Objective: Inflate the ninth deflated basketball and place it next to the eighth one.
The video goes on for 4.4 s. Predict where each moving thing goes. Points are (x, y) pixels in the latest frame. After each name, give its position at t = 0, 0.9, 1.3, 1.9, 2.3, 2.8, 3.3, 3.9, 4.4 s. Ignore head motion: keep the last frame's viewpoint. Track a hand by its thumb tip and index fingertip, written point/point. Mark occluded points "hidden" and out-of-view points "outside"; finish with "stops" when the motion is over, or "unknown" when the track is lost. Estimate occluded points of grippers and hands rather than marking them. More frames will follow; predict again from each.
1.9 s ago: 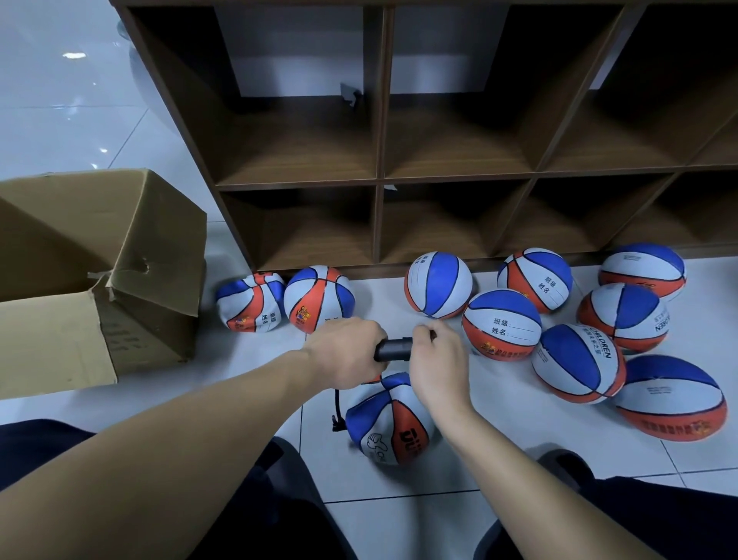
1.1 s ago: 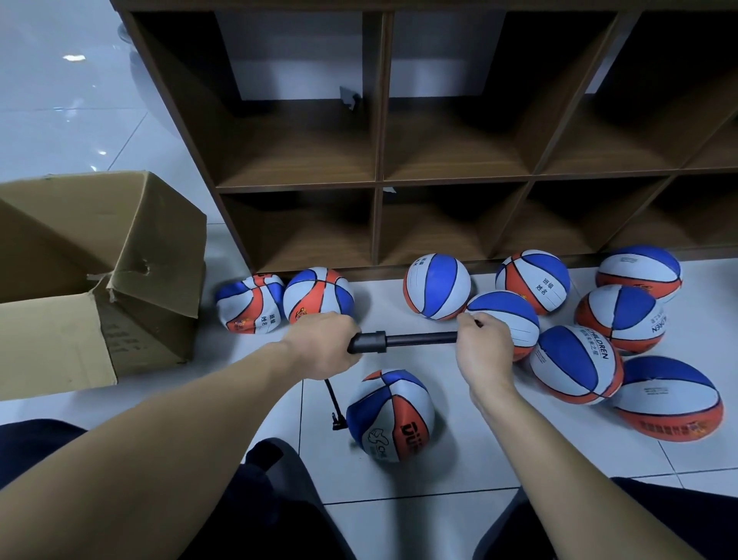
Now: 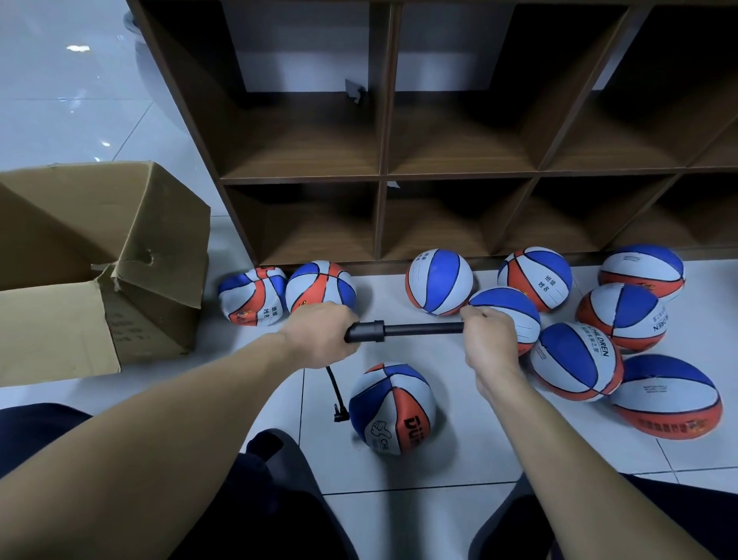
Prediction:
black hand air pump: (368, 331) (387, 341) (368, 335) (389, 341) (386, 339) (374, 333) (384, 345) (376, 338) (375, 340)
left hand: (354, 338)/(345, 344) (378, 347)/(371, 350) (356, 343)/(345, 347) (379, 346)/(373, 348) (380, 345)/(371, 348) (360, 341)/(349, 346) (370, 351)/(363, 353) (365, 345)/(354, 347) (358, 346)/(352, 349)
right hand: (465, 318)/(474, 329) (424, 325)/(422, 343) (465, 318)/(469, 331) (428, 322)/(423, 339) (426, 323)/(427, 340) (466, 319)/(476, 331) (422, 331)/(424, 348) (439, 326)/(445, 338) (446, 327)/(452, 339)

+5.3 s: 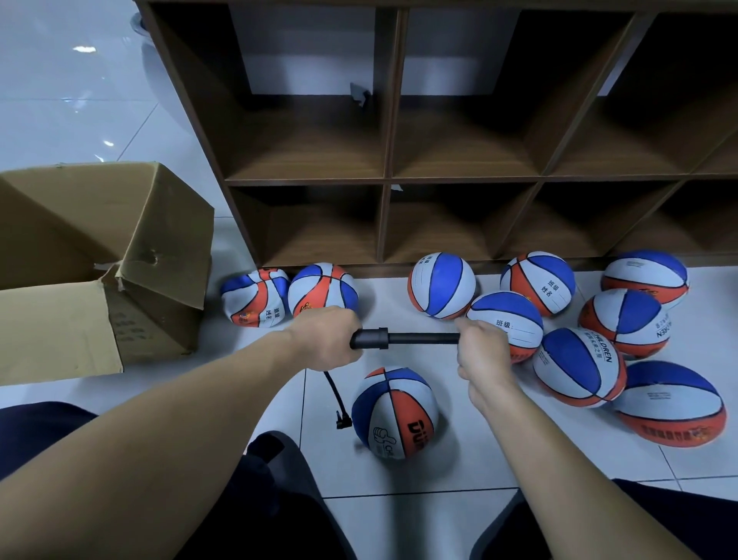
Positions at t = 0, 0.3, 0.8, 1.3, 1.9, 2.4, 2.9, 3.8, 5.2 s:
black hand air pump: (371, 338) (371, 341) (388, 346) (368, 337) (388, 346) (373, 336) (386, 341) (375, 337) (384, 341)
left hand: (355, 346)/(346, 349) (354, 349)/(345, 350) (375, 352)/(369, 354) (357, 347)/(348, 348) (373, 353)/(367, 355) (364, 345)/(353, 348) (382, 346)/(369, 353) (363, 344)/(352, 350) (373, 347)/(362, 353)
right hand: (459, 329)/(474, 338) (464, 334)/(481, 341) (424, 331)/(430, 349) (466, 314)/(469, 334) (430, 327)/(430, 349) (458, 311)/(468, 331) (441, 321)/(439, 341) (467, 322)/(474, 337) (442, 327)/(446, 344)

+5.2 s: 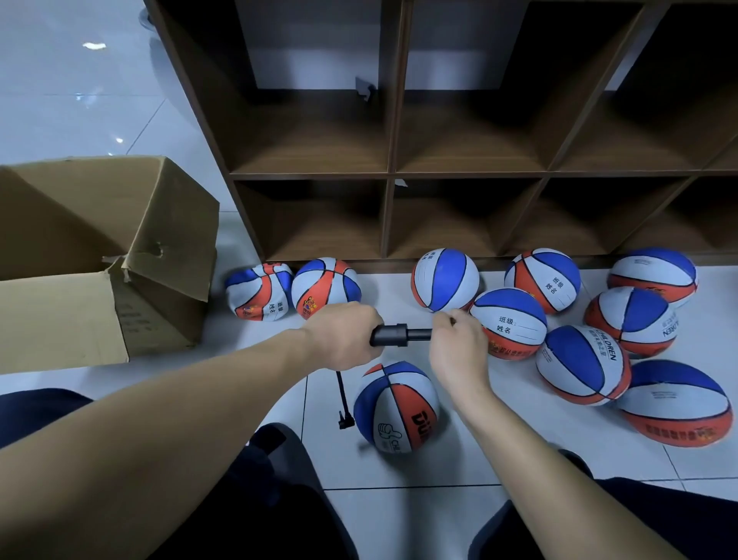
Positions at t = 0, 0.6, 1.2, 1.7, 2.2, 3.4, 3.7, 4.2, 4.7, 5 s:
black hand air pump: (385, 335) (390, 335) (381, 333) (392, 339) (370, 328) (378, 327) (378, 327) (390, 336) (380, 328) (378, 328)
left hand: (375, 341)/(363, 346) (384, 342)/(374, 345) (367, 338)/(355, 344) (382, 344)/(373, 348) (359, 335)/(349, 339) (366, 333)/(355, 337) (361, 332)/(354, 336) (380, 341)/(370, 342) (370, 334)/(358, 337) (365, 333)/(354, 337)
right hand: (444, 321)/(447, 338) (428, 320)/(431, 337) (466, 319)/(467, 334) (429, 321)/(423, 340) (468, 309)/(475, 331) (465, 307)/(467, 331) (477, 311)/(477, 332) (430, 319)/(425, 338) (464, 311)/(466, 331) (472, 319)/(473, 335)

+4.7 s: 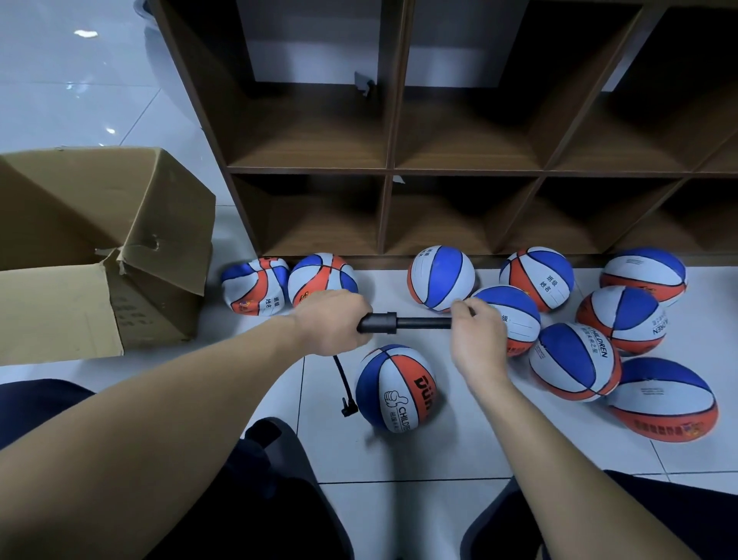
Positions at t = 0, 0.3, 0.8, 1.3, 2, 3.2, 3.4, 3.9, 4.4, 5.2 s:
left hand: (368, 329)/(355, 332) (362, 328)/(351, 332) (381, 336)/(370, 338) (378, 334)/(366, 337) (378, 340)/(365, 343) (373, 330)/(357, 339) (382, 337)/(368, 342) (384, 334)/(367, 339) (374, 331)/(359, 336) (376, 337)/(360, 340)
right hand: (460, 307)/(463, 327) (468, 316)/(470, 331) (430, 316)/(427, 334) (446, 312)/(451, 332) (429, 323)/(425, 340) (450, 309)/(448, 330) (433, 318)/(432, 337) (435, 310)/(439, 331) (466, 314)/(465, 329) (429, 318)/(432, 340)

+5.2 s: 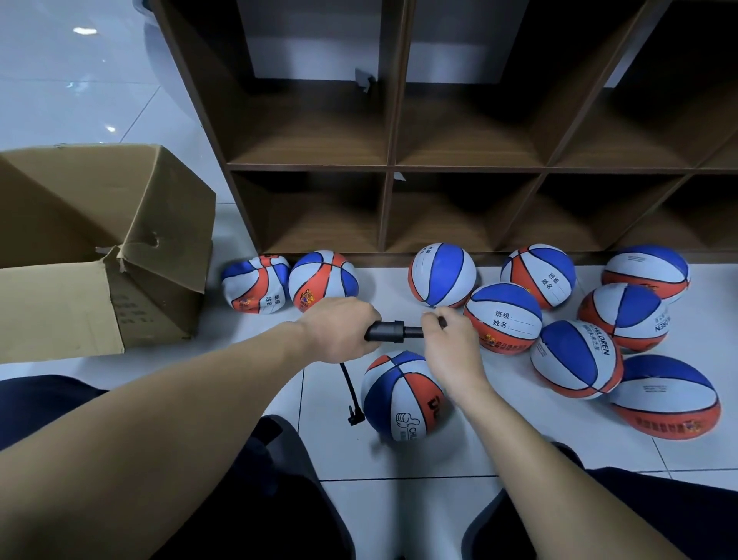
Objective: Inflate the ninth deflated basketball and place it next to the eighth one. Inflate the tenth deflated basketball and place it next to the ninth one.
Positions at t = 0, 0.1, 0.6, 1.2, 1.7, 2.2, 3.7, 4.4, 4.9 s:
black hand air pump: (379, 331) (375, 329) (381, 325) (385, 331) (374, 324) (384, 332) (385, 323) (372, 316) (358, 328)
red, white and blue basketball: (402, 395) (402, 395) (402, 395) (402, 395) (402, 395) (402, 395) (402, 395) (402, 395) (418, 372)
left hand: (377, 334)/(361, 337) (369, 333)/(353, 336) (372, 327)/(358, 331) (386, 333)/(372, 336) (369, 330)/(356, 334) (387, 336)/(367, 339) (382, 325)/(366, 330) (359, 316)/(350, 322) (358, 338)/(341, 338)
right hand: (430, 315)/(433, 337) (448, 312)/(453, 333) (449, 310)/(452, 328) (425, 313)/(423, 332) (474, 305)/(482, 322) (439, 317)/(437, 335) (443, 309)/(446, 326) (395, 343)/(390, 356) (401, 396)/(419, 340)

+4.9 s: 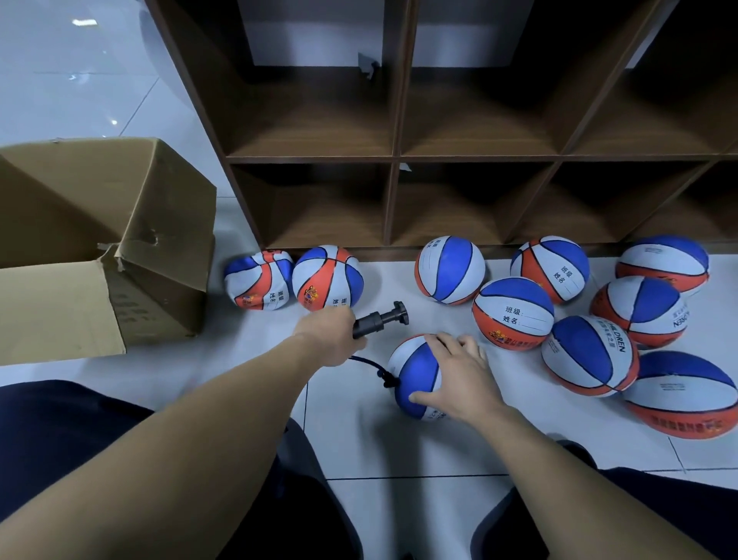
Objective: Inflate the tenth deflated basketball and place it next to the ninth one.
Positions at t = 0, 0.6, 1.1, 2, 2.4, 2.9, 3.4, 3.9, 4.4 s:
black hand air pump: (363, 327) (393, 338) (409, 342) (170, 244) (180, 238) (173, 235) (148, 230) (173, 204) (264, 219)
red, white and blue basketball: (428, 378) (437, 361) (441, 360) (213, 342) (217, 333) (189, 346) stops
deflated red, white and blue basketball: (259, 279) (259, 279) (259, 279) (259, 279) (259, 279) (260, 270) (233, 265) (278, 250) (362, 303)
left hand: (363, 337)/(346, 337) (411, 361)/(401, 353) (411, 358)/(399, 359) (182, 273)/(155, 266) (184, 263)/(158, 257) (178, 260)/(152, 254) (159, 259)/(132, 250) (192, 231)/(161, 231) (283, 254)/(265, 248)
right hand: (409, 396)/(427, 337) (413, 388)/(447, 325) (414, 395)/(450, 327) (199, 379)/(247, 301) (209, 341)/(245, 293) (244, 303)/(247, 289) (237, 260)/(237, 255) (302, 233)/(296, 235) (397, 286)/(383, 283)

